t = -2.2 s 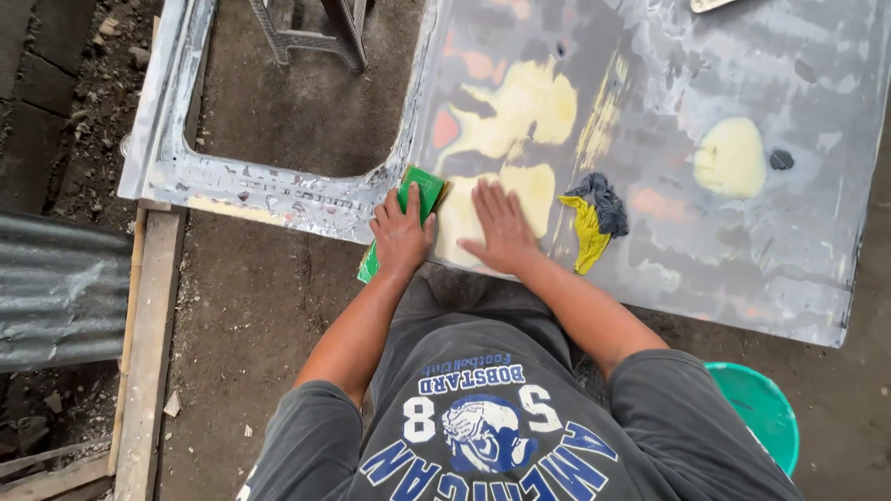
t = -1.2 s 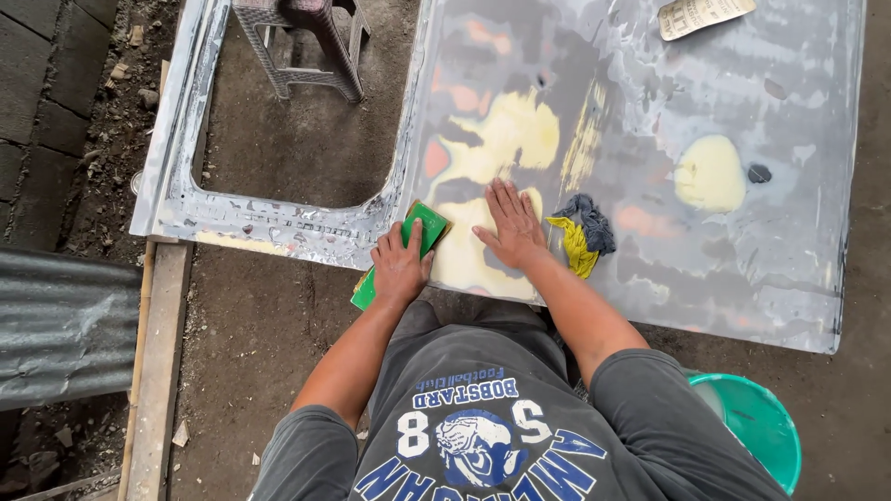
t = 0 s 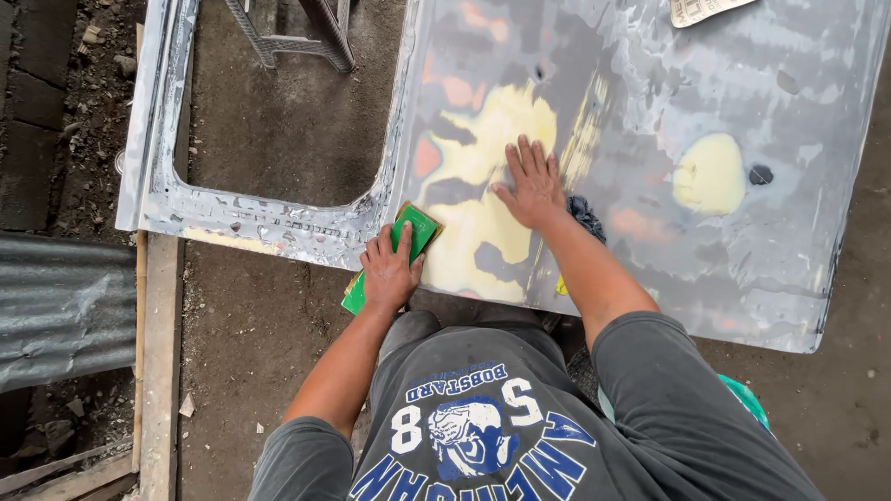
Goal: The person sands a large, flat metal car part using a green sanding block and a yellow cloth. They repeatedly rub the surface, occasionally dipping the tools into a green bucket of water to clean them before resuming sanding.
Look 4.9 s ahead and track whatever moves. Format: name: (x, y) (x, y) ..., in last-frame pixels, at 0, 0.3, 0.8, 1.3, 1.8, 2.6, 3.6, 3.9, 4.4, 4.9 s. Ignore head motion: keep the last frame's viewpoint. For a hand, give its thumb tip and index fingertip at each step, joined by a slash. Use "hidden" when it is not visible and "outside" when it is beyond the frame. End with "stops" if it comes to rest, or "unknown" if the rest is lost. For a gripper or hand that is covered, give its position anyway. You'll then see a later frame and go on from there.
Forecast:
right hand: (494, 187)/(510, 147) (475, 245)/(494, 194) (463, 307)/(467, 254) (465, 299)/(443, 272) (487, 164)/(482, 122) (489, 125)/(507, 76) (469, 209)/(479, 155) (498, 159)/(505, 116) (519, 131)/(530, 81) (506, 185)/(510, 132)

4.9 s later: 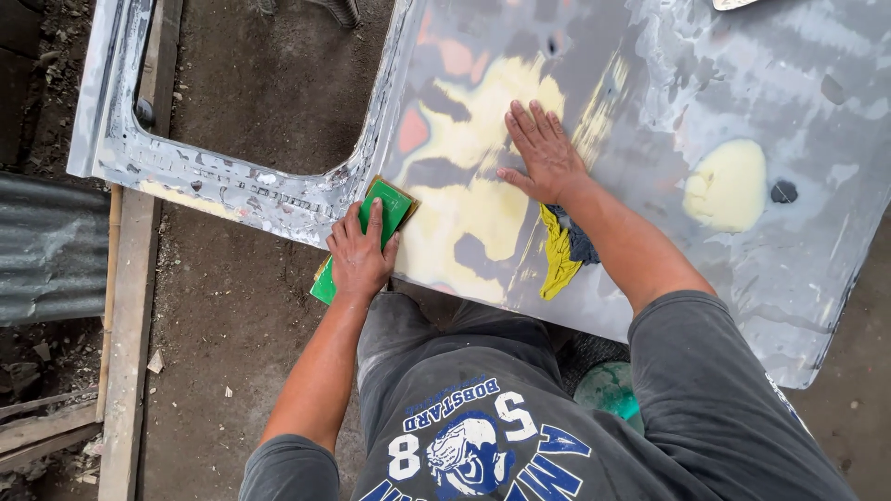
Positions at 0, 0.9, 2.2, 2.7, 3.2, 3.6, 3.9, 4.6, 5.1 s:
green sanding block: (365, 242) (362, 243) (366, 246) (363, 245) (367, 244) (349, 257) (322, 249) (361, 242) (362, 247)
left hand: (397, 236)/(377, 200) (394, 237)/(376, 200) (399, 243)/(380, 205) (397, 241)/(379, 204) (398, 243)/(379, 205) (381, 246)/(356, 212) (350, 234)/(316, 203) (388, 233)/(359, 198) (391, 238)/(365, 202)
right hand: (499, 173)/(510, 114) (459, 309)/(441, 267) (462, 127)/(480, 72) (428, 250)/(420, 199) (435, 189)/(422, 148) (447, 96)/(462, 47) (421, 170)/(434, 113) (427, 255)/(411, 208) (453, 133)/(478, 87)

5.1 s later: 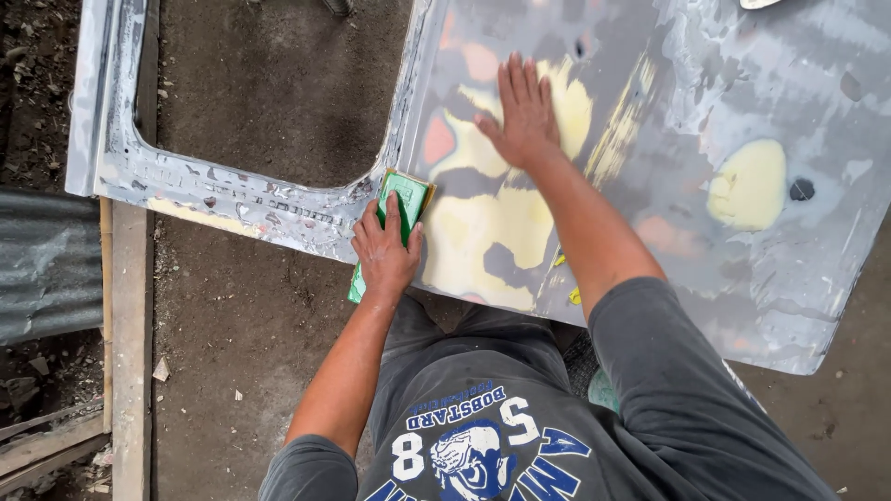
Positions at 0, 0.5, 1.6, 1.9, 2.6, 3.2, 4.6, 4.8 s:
green sanding block: (390, 238) (413, 220) (428, 214) (424, 214) (443, 139) (438, 169) (435, 174) (449, 165)
left hand: (418, 226)/(391, 191) (445, 219)/(426, 177) (459, 211)/(444, 171) (456, 213)/(442, 172) (470, 148)/(460, 100) (467, 174)/(456, 129) (466, 183)/(456, 135) (477, 171)/(469, 121)
right hand: (478, 113)/(503, 61) (491, 128)/(497, 75) (486, 135)/(515, 83) (477, 153)/(502, 104) outside (499, 90)/(515, 45) (499, 89)/(510, 47) (545, 140)/(559, 98)

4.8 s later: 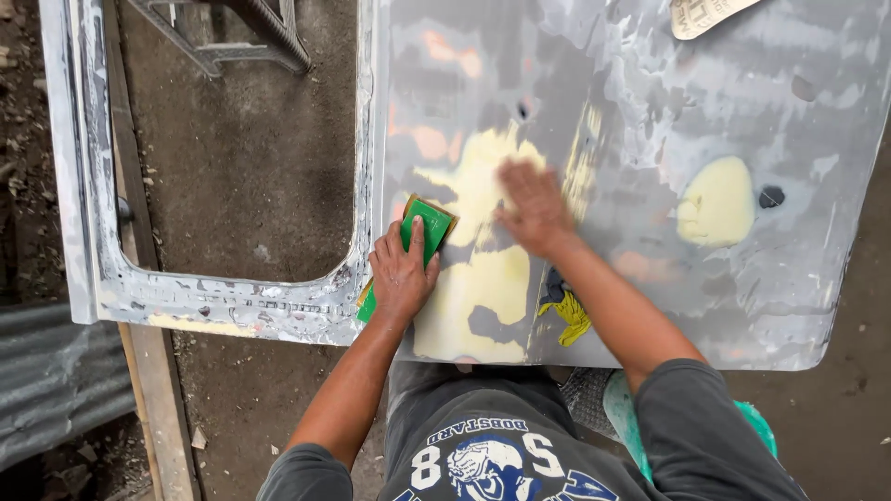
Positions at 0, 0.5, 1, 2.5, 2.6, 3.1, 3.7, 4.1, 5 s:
green sanding block: (405, 262) (442, 193) (473, 105) (459, 165) (468, 114) (451, 181) (452, 180) (478, 84) (464, 171)
left hand: (435, 258)/(416, 216) (472, 188)/(456, 144) (502, 99)/(486, 50) (486, 172)/(477, 121) (498, 116)/(488, 66) (481, 189)/(474, 141) (483, 181)/(478, 130) (506, 83)/(492, 38) (493, 171)/(477, 126)
right hand: (498, 210)/(505, 166) (529, 151)/(562, 108) (530, 152)/(562, 110) (533, 154)/(566, 113) stops

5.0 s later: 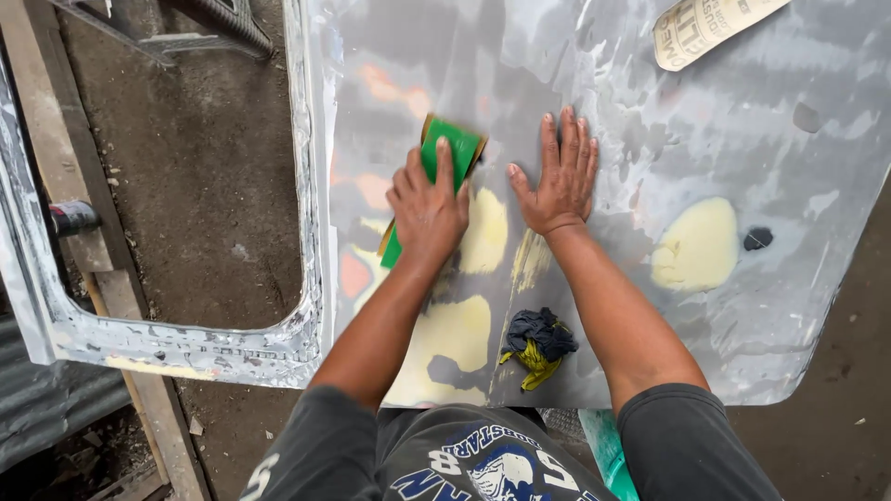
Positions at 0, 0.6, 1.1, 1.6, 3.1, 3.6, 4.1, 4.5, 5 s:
green sanding block: (430, 195) (432, 197) (439, 143) (448, 82) (435, 170) (437, 84) (426, 46) (425, 166) (437, 167)
yellow and grey cloth: (537, 345) (537, 345) (537, 345) (537, 345) (534, 134) stops
left hand: (465, 189)/(440, 141) (467, 188)/(443, 139) (473, 138)/(448, 84) (484, 70)/(456, 14) (471, 164)/(447, 109) (474, 74)/(444, 15) (463, 24)/outside (461, 167)/(443, 109) (474, 164)/(451, 109)
right hand: (512, 168)/(551, 115) (513, 169)/(550, 118) (513, 166)/(548, 113) (513, 172)/(546, 121) (524, 133)/(555, 93) stops

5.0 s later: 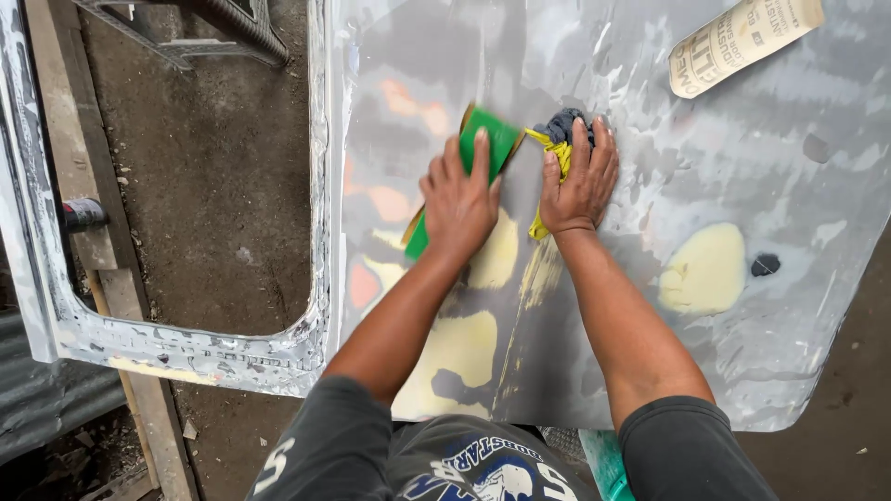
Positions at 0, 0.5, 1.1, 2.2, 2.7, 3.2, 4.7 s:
green sanding block: (462, 185) (448, 117) (441, 117) (437, 117) (433, 179) (415, 246) (435, 94)
yellow and grey cloth: (562, 159) (561, 161) (561, 167) (559, 172) (561, 169) (561, 172) (560, 176)
left hand: (498, 184)/(479, 131) (486, 122)/(474, 63) (479, 129)/(478, 68) (485, 130)/(491, 78) (473, 191)/(487, 149) (450, 255)/(467, 214) (481, 104)/(484, 46)

